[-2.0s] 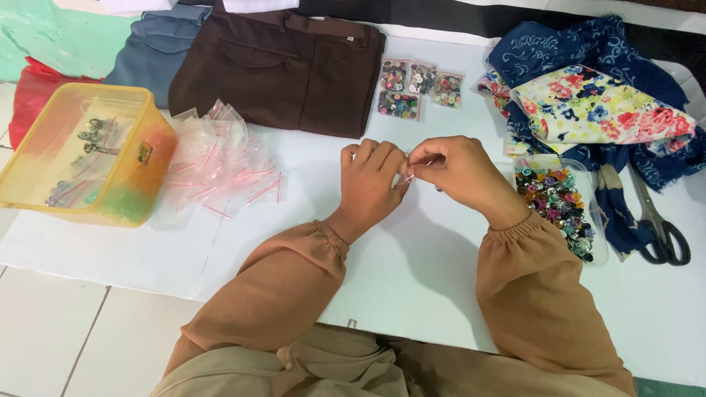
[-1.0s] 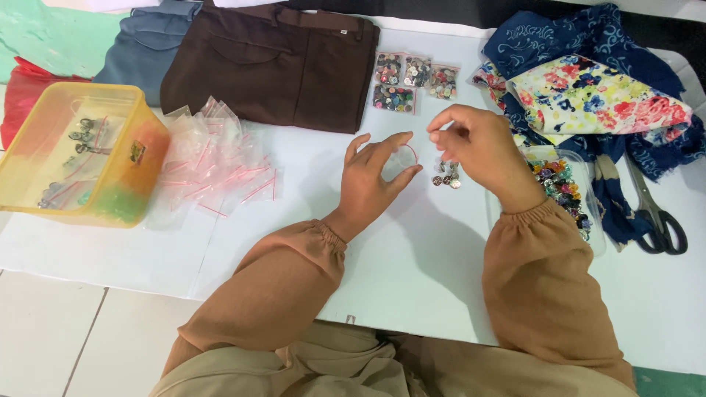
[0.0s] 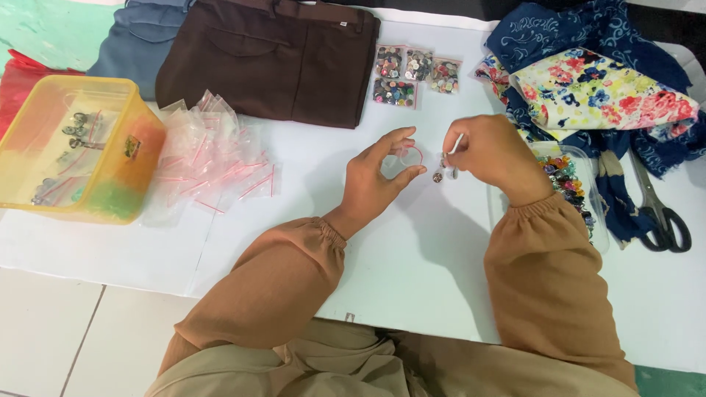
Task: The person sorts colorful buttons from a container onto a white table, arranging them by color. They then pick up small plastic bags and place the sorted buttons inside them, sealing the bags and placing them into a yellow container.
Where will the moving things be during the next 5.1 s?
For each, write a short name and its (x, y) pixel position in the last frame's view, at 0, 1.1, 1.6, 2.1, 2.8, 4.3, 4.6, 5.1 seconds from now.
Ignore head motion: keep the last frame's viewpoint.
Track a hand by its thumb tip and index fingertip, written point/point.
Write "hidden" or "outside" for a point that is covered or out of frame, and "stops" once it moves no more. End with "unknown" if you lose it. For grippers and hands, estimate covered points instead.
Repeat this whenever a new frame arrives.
silver button: (437, 176) (437, 176) (430, 173) (419, 151) hidden hidden hidden hidden
silver button: hidden hidden hidden hidden (444, 158) hidden (436, 158) (436, 132)
right hand: (451, 160)/(447, 154) (452, 174)/(452, 172) (439, 173)/(433, 180) (424, 151)/(418, 143) (461, 155)/(454, 152) (451, 151)/(441, 136) (449, 158)/(439, 156) (437, 132)/(433, 125)

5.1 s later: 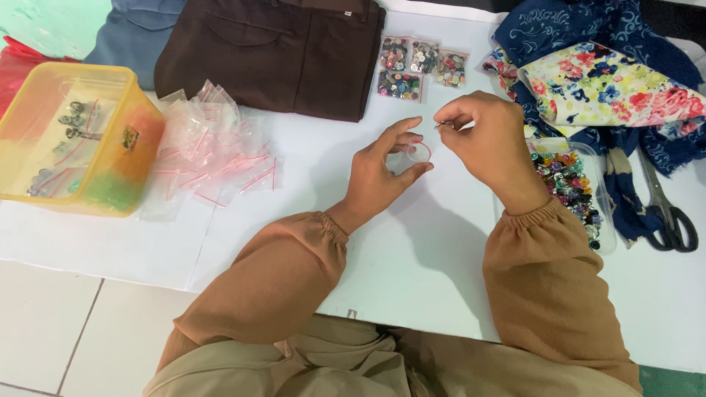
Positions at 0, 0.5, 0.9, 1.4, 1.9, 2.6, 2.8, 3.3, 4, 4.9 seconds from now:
clear zip bag with red seal: (410, 156) (410, 155) (407, 149) (366, 168) (204, 175) (27, 158) (60, 164) (44, 155) (44, 155) hidden
left hand: (429, 165)/(417, 120) (426, 163)/(414, 119) (410, 156)/(410, 115) (374, 162)/(373, 144) (214, 186)/(202, 170) outside/(1, 143) (22, 168)/(45, 159) (1, 144)/(34, 128) (430, 176)/(429, 194) (546, 229)/(550, 206)
right hand: (444, 125)/(440, 118) (445, 139)/(423, 133) (423, 148)/(419, 145) (373, 152)/(375, 136) (209, 171)/(206, 128) (63, 133)/(39, 146) (104, 151)/(83, 162) (93, 113)/(45, 131) (530, 174)/(518, 163) (567, 232)/(559, 211)

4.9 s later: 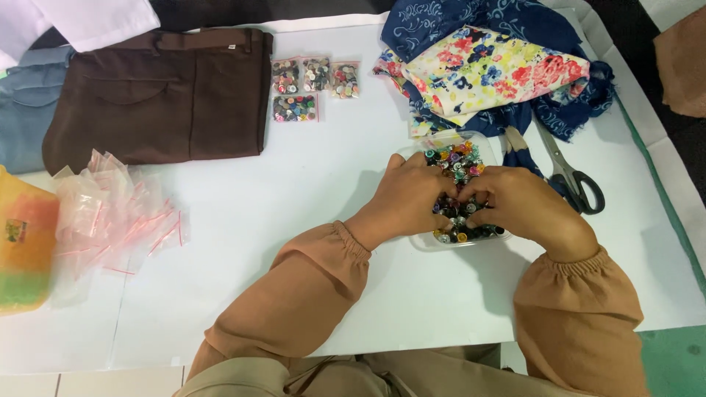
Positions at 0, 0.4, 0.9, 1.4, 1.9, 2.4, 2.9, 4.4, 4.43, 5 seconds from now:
pink button: hidden hidden hidden (381, 182) (319, 194) (324, 192) hidden (328, 192) stops
pink button: hidden hidden hidden (430, 171) (344, 189) (336, 188) hidden (335, 188) stops
pink button: hidden hidden hidden hidden hidden hidden hidden (434, 166) (435, 166) (321, 199)
pink button: hidden hidden hidden hidden hidden hidden hidden (448, 167) (448, 168) (350, 201)
left hand: (448, 225)/(449, 201) (453, 208)/(458, 202) (450, 201)/(451, 195) (379, 192)/(377, 180) (315, 199)/(311, 192) (319, 201)/(317, 190) (376, 185)/(379, 178) (439, 173)/(439, 168) (437, 170)/(436, 164) (319, 204)/(319, 199)
right hand: (470, 223)/(461, 203) (483, 186)/(468, 175) (468, 187)/(461, 176) (423, 176)/(427, 165) (340, 196)/(346, 192) (343, 196)/(341, 186) (482, 155)/(482, 146) (454, 172)/(454, 165) (454, 171)/(453, 164) (351, 205)/(347, 200)

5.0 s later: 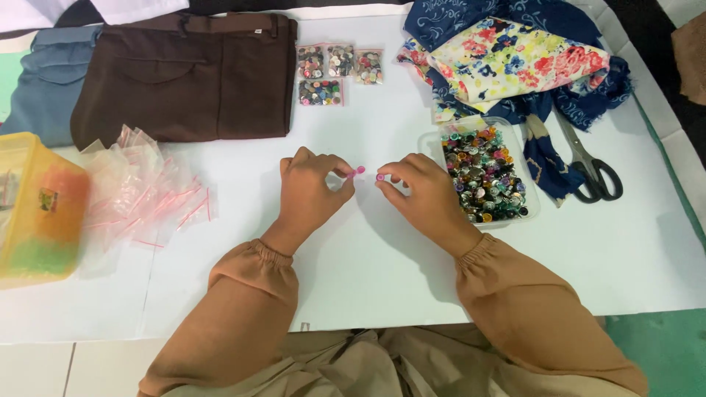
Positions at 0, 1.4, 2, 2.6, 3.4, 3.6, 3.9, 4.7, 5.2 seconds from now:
pink button: (381, 176) (362, 174) stops
left hand: (348, 180)/(349, 175) (449, 160)/(442, 173) (450, 170)/(446, 175) (451, 165)/(460, 153) (350, 196)/(350, 186) (354, 196)/(352, 186) (355, 193)/(353, 185) (433, 172)/(440, 158) (446, 161)/(450, 163)
right hand: (381, 181)/(379, 174) (494, 170)/(493, 160) (488, 176)/(491, 165) (485, 157)/(485, 148) (371, 181)/(368, 182) (370, 184)/(368, 185) (373, 185)/(369, 186) (459, 153)/(460, 145) (483, 165)/(481, 159)

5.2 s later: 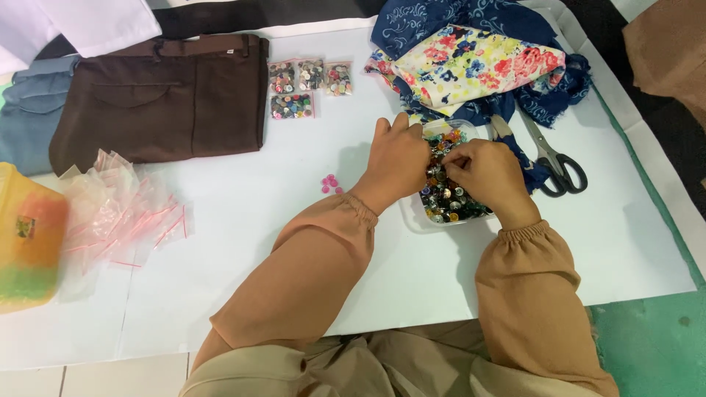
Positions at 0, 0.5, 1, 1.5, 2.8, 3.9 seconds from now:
pink button: hidden hidden (365, 171) (325, 196) stops
left hand: (412, 165)/(416, 167) (412, 163)/(416, 165) (360, 180)/(365, 170) (322, 205)/(322, 195) (421, 171)/(419, 168) (331, 215)/(319, 213)
right hand: (448, 167)/(447, 161) (449, 167)/(447, 162) (426, 150)/(419, 145) (376, 179)/(368, 177) (442, 163)/(439, 153) (340, 203)/(348, 198)

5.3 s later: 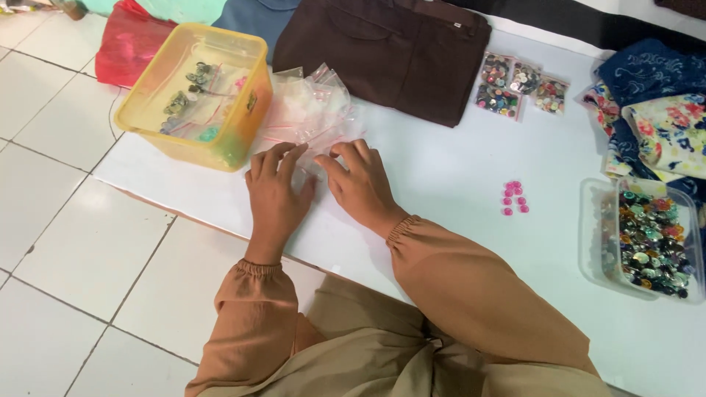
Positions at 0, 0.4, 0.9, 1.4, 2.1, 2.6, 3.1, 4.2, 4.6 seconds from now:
clear zip bag with red seal: (314, 152) (309, 158) (375, 148) (468, 119) (482, 164) (485, 166) (484, 167) (497, 174) (496, 179)
left hand: (310, 180)/(305, 147) (311, 171)/(305, 155) (370, 184)/(366, 178) (464, 109)/(454, 101) (491, 169)/(479, 164) (492, 171)/(483, 167) (492, 172)/(482, 167) (514, 197)/(515, 157) (515, 200)/(521, 162)
right hand: (332, 166)/(320, 162) (318, 158)/(317, 161) (407, 149)/(406, 146) (495, 164)/(494, 158) (513, 184)/(513, 175) (514, 188)/(511, 182) (519, 186)/(517, 179) (518, 175)/(511, 164) (525, 181)/(513, 168)

